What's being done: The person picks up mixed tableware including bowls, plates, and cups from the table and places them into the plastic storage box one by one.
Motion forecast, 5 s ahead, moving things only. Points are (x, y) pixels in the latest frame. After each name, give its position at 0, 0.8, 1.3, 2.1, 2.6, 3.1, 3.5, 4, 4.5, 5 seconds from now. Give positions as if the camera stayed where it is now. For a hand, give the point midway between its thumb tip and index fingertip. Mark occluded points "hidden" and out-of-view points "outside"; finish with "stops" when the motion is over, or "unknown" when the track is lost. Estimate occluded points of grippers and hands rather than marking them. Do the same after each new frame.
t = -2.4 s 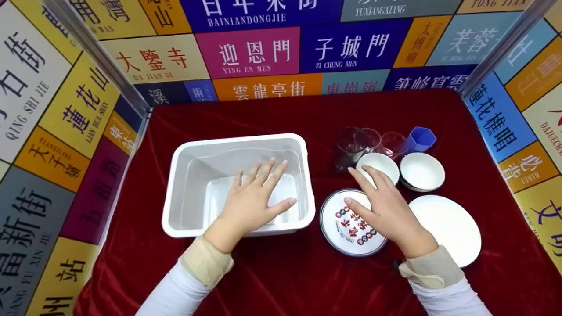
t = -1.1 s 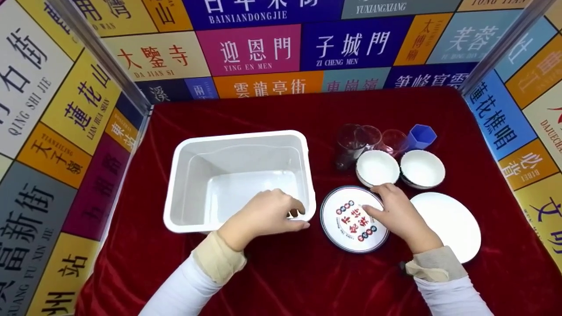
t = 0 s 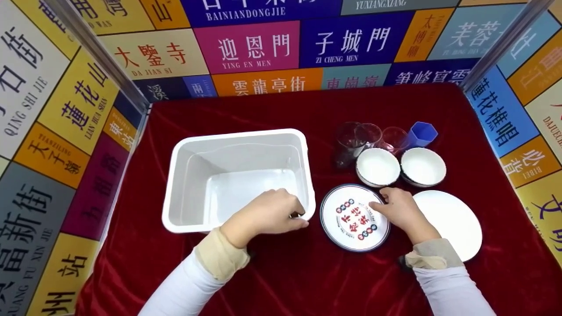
blue-rimmed plate with red Chinese characters: (355, 218) (355, 218) (355, 219) (355, 219) (355, 219) (355, 220) (357, 218) (358, 216) (361, 215) (366, 208)
left hand: (303, 219) (302, 219) (302, 218) (302, 219) (302, 219) (302, 220) (311, 216) (314, 203) (314, 187) (317, 179)
right hand: (380, 193) (380, 191) (376, 193) (377, 189) (376, 190) (376, 192) (377, 191) (380, 186) (383, 182) (388, 173)

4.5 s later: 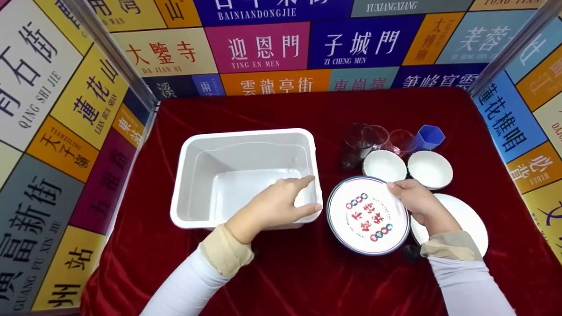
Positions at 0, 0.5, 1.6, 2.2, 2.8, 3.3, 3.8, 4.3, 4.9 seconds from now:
blue-rimmed plate with red Chinese characters: (368, 216) (374, 209) (360, 194) (353, 189) (350, 190) (347, 189) (342, 188) (333, 187) (313, 171)
left hand: (322, 186) (325, 178) (331, 167) (330, 173) (322, 173) (319, 171) (314, 167) (308, 161) (291, 146)
right hand: (389, 184) (396, 175) (388, 160) (385, 157) (383, 159) (380, 159) (377, 161) (373, 164) (380, 173)

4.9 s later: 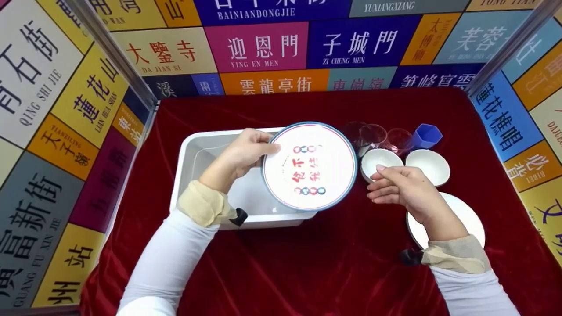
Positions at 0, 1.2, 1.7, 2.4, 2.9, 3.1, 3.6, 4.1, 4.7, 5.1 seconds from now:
blue-rimmed plate with red Chinese characters: (310, 166) (277, 172) (273, 174) (271, 180) (271, 181) (270, 182) (270, 186) (272, 188) stops
left hand: (289, 143) (265, 146) (262, 148) (261, 156) (261, 160) (261, 161) (259, 165) (260, 169) stops
right hand: (377, 170) (389, 181) (393, 185) (401, 192) (405, 197) (410, 197) (424, 198) (424, 200) (421, 200) (426, 201)

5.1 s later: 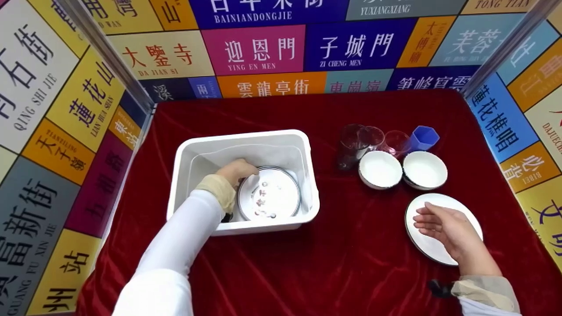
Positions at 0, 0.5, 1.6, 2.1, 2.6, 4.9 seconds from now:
left hand: (262, 170) (259, 167) (261, 166) (266, 158) (269, 159) (272, 156)
right hand: (425, 203) (429, 204) (448, 209) (457, 204) (460, 195) unknown

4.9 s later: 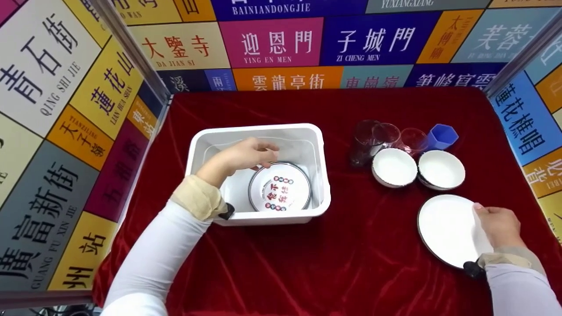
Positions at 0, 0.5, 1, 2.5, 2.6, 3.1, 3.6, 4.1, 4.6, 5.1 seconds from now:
plain white plate with dark rim: hidden (458, 232) hidden (429, 226) (425, 227) (415, 226) (406, 217) (401, 215) (399, 205) (392, 202)
left hand: (285, 149) (285, 149) (285, 150) (294, 157) (296, 159) (303, 163) (316, 165) (332, 165) (347, 168) (360, 178)

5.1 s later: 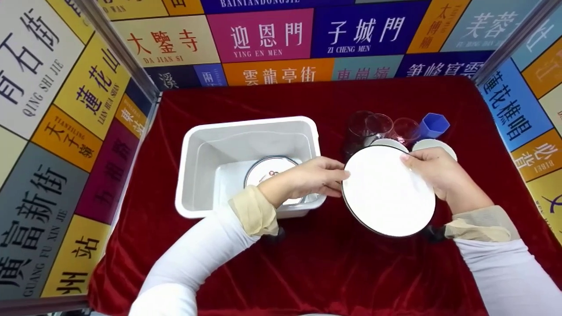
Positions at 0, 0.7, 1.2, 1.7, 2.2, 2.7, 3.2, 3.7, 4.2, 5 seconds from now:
plain white plate with dark rim: (388, 190) (383, 190) (383, 189) (376, 179) (367, 177) (351, 173) (334, 166) (313, 162) (298, 164) (279, 164)
left hand: (355, 169) (356, 171) (353, 170) (347, 161) (338, 157) (324, 151) (308, 143) (293, 137) (280, 138) (265, 136)
right hand: (403, 156) (397, 155) (400, 151) (413, 148) (422, 154) (431, 159) (433, 167) (438, 169) stops

